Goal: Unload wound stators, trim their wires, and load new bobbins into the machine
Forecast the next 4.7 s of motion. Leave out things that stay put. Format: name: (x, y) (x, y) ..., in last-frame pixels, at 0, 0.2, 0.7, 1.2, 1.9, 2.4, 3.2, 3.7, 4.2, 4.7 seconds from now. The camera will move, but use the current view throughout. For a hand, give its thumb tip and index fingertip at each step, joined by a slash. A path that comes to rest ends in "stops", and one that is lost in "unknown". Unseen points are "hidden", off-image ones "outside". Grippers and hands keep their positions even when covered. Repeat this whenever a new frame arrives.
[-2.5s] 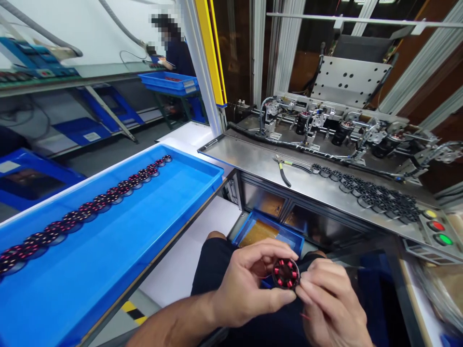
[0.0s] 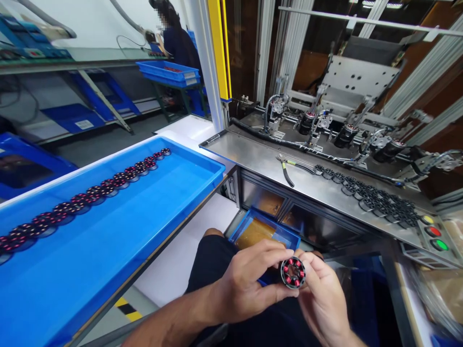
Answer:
wound stator with red coils: (293, 273) (291, 273) (301, 274) (301, 273) (310, 274) (307, 279) (323, 252) (316, 259) (321, 265) (303, 244)
left hand: (299, 296)/(302, 257) (289, 287)/(303, 262) (295, 269)/(304, 271) (299, 278)/(302, 265) (300, 266)/(318, 286) (296, 248)/(327, 299) (302, 269)/(338, 283) (303, 273)/(334, 266) (311, 286)/(305, 244) (306, 267)/(297, 249)
right hand: (303, 259)/(298, 278) (305, 260)/(300, 278) (319, 279)/(314, 279) (313, 286)/(315, 269) (330, 274)/(326, 278) (337, 274)/(334, 283) (347, 275)/(346, 282) (353, 280)/(353, 289) (347, 262)/(341, 273) (320, 269)/(312, 288)

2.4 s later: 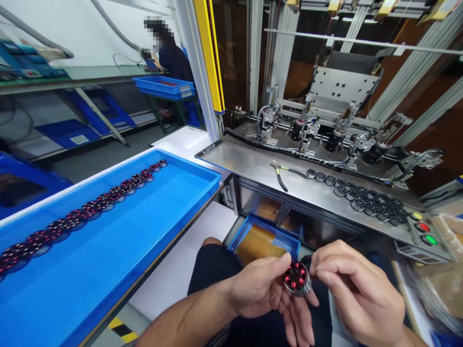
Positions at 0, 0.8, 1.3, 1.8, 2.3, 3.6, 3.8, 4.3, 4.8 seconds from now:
wound stator with red coils: (297, 279) (311, 251) (304, 259) (309, 264) (293, 246) (296, 260) (293, 261) (294, 278) (280, 283)
left hand: (287, 249)/(318, 296) (291, 269)/(327, 280) (293, 272)/(323, 264) (301, 285)/(295, 245) (296, 267)/(287, 250) (299, 283)/(301, 248) (300, 282)/(301, 248) (289, 287)/(310, 266) (279, 296)/(294, 278)
right hand: (324, 271)/(320, 279) (333, 271)/(331, 278) (338, 276)/(336, 283) (331, 258)/(327, 270) (309, 267)/(304, 287) (311, 272)/(312, 279) (313, 269)/(314, 279) (314, 275)/(319, 289) (316, 278)/(303, 277)

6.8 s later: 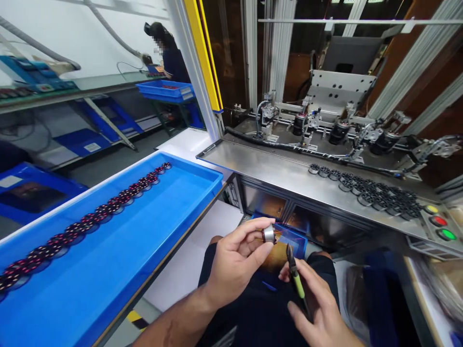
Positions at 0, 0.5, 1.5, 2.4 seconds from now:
wound stator with red coils: (268, 234) (267, 239) (267, 245) (270, 254)
green-handled wire cutters: (296, 278) (289, 277) (289, 282) (299, 268)
left hand: (270, 244)/(270, 223) (268, 252)/(270, 230) (265, 257)/(271, 247) (270, 272)/(269, 259)
right hand: (295, 300)/(293, 261) (291, 296)/(282, 260) (299, 297)/(284, 264) (298, 288)/(293, 254)

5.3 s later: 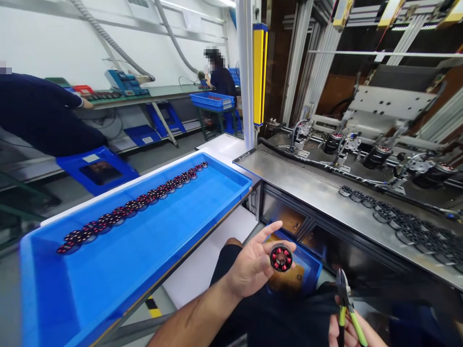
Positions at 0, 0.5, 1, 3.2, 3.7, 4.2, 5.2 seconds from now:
wound stator with red coils: (281, 258) (283, 256) (181, 220) hidden hidden hidden hidden
green-handled wire cutters: hidden hidden (315, 189) hidden hidden (325, 197) (325, 197)
left hand: (270, 261)/(280, 224) (274, 263)/(278, 221) (185, 222)/(186, 207) outside unknown

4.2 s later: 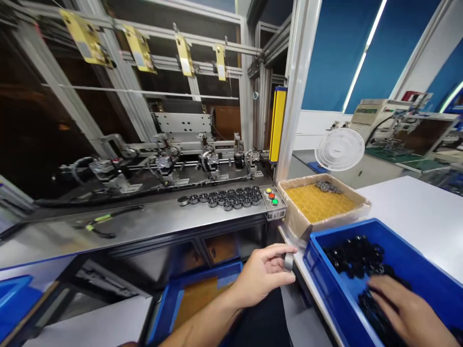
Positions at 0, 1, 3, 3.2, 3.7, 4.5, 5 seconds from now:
silver metal stator core: (289, 261) (321, 332) (302, 291) (289, 319) (308, 320) (313, 332) (311, 327)
black plastic bobbin: hidden (334, 342) (307, 301) (294, 326) (301, 317) (305, 329) (303, 324)
black plastic bobbin: hidden hidden hidden (367, 278) (326, 332) (324, 340) (321, 336)
left hand: (299, 283)/(298, 254) outside/(328, 318) (309, 299)/(311, 284) (315, 337)/(318, 302) outside/(321, 303) outside/(323, 315) outside/(324, 307)
right hand: (367, 292)/(363, 289) outside/(335, 327) unknown

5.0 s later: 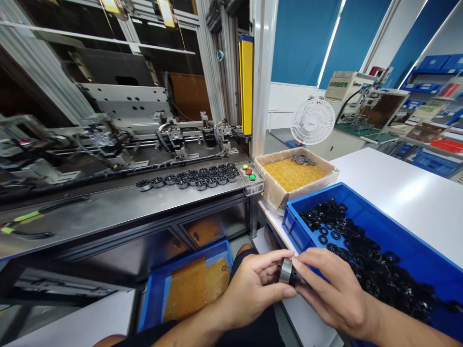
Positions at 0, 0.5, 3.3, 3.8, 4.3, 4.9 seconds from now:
silver metal stator core: (286, 272) (291, 284) (130, 188) stops
black plastic bobbin: (279, 271) (295, 292) hidden hidden hidden hidden
silver metal stator core: hidden hidden hidden (276, 239) (295, 281) (291, 274)
black plastic bobbin: hidden hidden hidden (330, 222) (304, 286) (300, 276)
left hand: (297, 298)/(297, 254) (298, 308)/(304, 265) (313, 165)/(309, 163) (288, 271)/(282, 227) (312, 326)/(303, 268) (307, 311)/(299, 260)

